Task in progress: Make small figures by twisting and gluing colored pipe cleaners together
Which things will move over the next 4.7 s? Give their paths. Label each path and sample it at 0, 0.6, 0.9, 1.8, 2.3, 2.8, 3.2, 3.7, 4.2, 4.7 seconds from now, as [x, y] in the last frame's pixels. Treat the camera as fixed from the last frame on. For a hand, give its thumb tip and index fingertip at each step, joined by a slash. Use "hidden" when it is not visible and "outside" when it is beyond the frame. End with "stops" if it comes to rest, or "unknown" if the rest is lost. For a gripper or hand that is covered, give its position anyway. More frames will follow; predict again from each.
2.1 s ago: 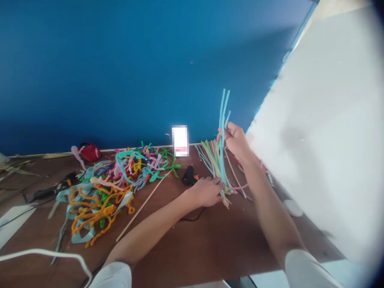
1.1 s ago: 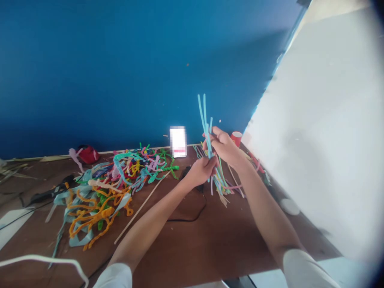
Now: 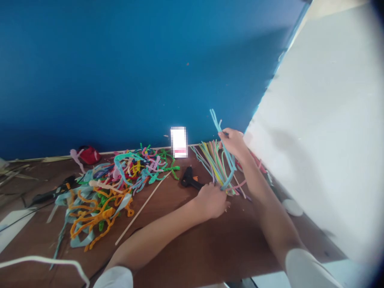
light blue pipe cleaners: [226, 150] [230, 161] [222, 159] [217, 146] [198, 152] [187, 149] [189, 150] [190, 149] stops
left hand: [231, 204]/[222, 196] [234, 226]/[231, 215] [210, 165]/[206, 172] [201, 156]/[201, 164] [209, 158]/[204, 171] [191, 143]/[191, 154] [194, 148]/[192, 156] stops
right hand: [219, 133]/[219, 138] [219, 139]/[219, 145] [209, 134]/[210, 143] [221, 123]/[215, 132] [209, 133]/[206, 134] [196, 148]/[197, 155] [189, 164]/[185, 168] [194, 151]/[199, 158] [197, 152]/[194, 154] [198, 147]/[197, 151]

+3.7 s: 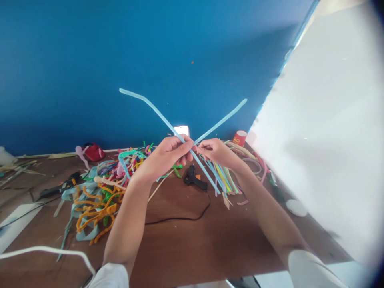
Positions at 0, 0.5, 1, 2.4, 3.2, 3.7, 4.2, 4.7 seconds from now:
left hand: [197, 144]/[194, 152] [197, 145]/[195, 154] [197, 144]/[194, 151] [197, 143]/[196, 147] [202, 145]/[197, 149] [200, 144]/[199, 145] [200, 140]/[197, 141] [198, 140]/[195, 142]
right hand: [197, 149]/[201, 156] [199, 151]/[196, 152] [201, 146]/[200, 150] [203, 138]/[196, 139] [195, 151]/[194, 146] [197, 147]/[195, 143] [200, 147]/[197, 142] [199, 145]/[199, 146]

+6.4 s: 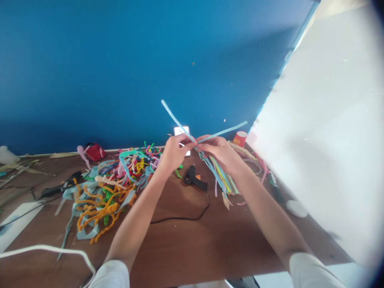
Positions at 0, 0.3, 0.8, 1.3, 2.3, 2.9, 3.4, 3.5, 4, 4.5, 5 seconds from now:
light blue pipe cleaners: [196, 143] [195, 142] [196, 142] [197, 142] [195, 141] [194, 143] [199, 150] [200, 151] [203, 157] [200, 143] [197, 140]
left hand: [198, 142]/[196, 146] [197, 142]/[195, 145] [197, 142]/[194, 146] [194, 142]/[195, 146] [198, 142]/[193, 146] [199, 145]/[192, 150] [202, 151]/[198, 154] [203, 154]/[199, 155] [206, 155]/[206, 160] [204, 145]/[200, 145] [200, 140]/[197, 142]
right hand: [197, 147]/[194, 143] [197, 144]/[196, 138] [197, 142]/[199, 140] [197, 142]/[197, 145] [197, 140]/[196, 143] [196, 144]/[194, 145] [202, 151]/[198, 152] [203, 155]/[198, 155] [209, 158]/[204, 160] [202, 141]/[199, 140] [198, 143]/[197, 146]

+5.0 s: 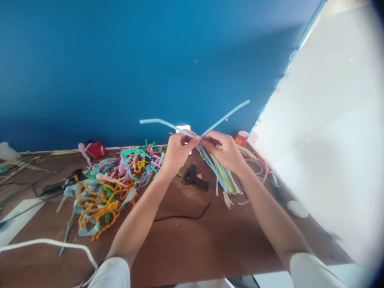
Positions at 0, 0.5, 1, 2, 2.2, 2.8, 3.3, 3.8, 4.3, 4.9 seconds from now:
light blue pipe cleaners: [200, 138] [200, 142] [200, 140] [200, 139] [201, 138] [206, 138] [205, 140] [206, 139] [204, 137] [208, 141]
left hand: [203, 138]/[200, 141] [204, 139]/[200, 143] [203, 138]/[200, 140] [201, 137]/[201, 137] [200, 136]/[201, 136] [207, 139]/[206, 136] [208, 142]/[204, 142] [207, 138]/[205, 140] [204, 136]/[203, 140] [208, 140]/[211, 145]
right hand: [201, 142]/[200, 145] [201, 143]/[199, 144] [204, 140]/[201, 143] [204, 147]/[195, 140] [206, 145]/[198, 143] [209, 139]/[207, 139] [207, 144]/[203, 143] [209, 136]/[210, 140] [207, 134]/[207, 140] [208, 134]/[212, 142]

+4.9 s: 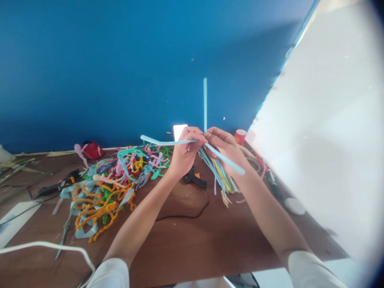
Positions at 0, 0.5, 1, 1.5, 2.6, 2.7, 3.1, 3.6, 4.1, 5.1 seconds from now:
light blue pipe cleaners: [204, 140] [204, 137] [202, 137] [199, 141] [199, 138] [198, 138] [200, 139] [203, 137] [206, 133] [181, 144]
left hand: [204, 140]/[208, 144] [203, 135]/[203, 133] [208, 139]/[204, 140] [204, 141]/[200, 144] [202, 141]/[200, 141] [203, 141]/[201, 141] [206, 142]/[200, 142] [205, 141]/[203, 138] [197, 139]/[196, 135] [194, 133]/[190, 132]
right hand: [205, 133]/[209, 142] [205, 133]/[207, 139] [206, 134]/[207, 134] [206, 138]/[202, 141] [199, 137]/[200, 142] [199, 137]/[200, 142] [201, 135]/[205, 144] [203, 131]/[206, 140] [208, 130]/[212, 136] [193, 161]/[188, 153]

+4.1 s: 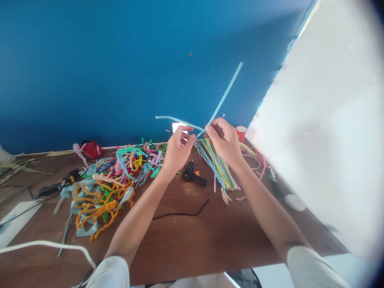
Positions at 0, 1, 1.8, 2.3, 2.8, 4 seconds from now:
light blue pipe cleaners: [204, 130] [179, 142] [187, 139] [193, 140] [183, 138] [169, 146]
left hand: [195, 136]/[195, 132] [192, 130]/[188, 129] [194, 131]/[196, 128] [205, 138]/[201, 133] [189, 127]/[190, 134] [165, 122]/[162, 139]
right hand: [206, 127]/[210, 133] [191, 159]/[187, 151] [190, 148]/[189, 150] [200, 146]/[198, 150] [190, 147]/[193, 147] [188, 163]/[188, 161]

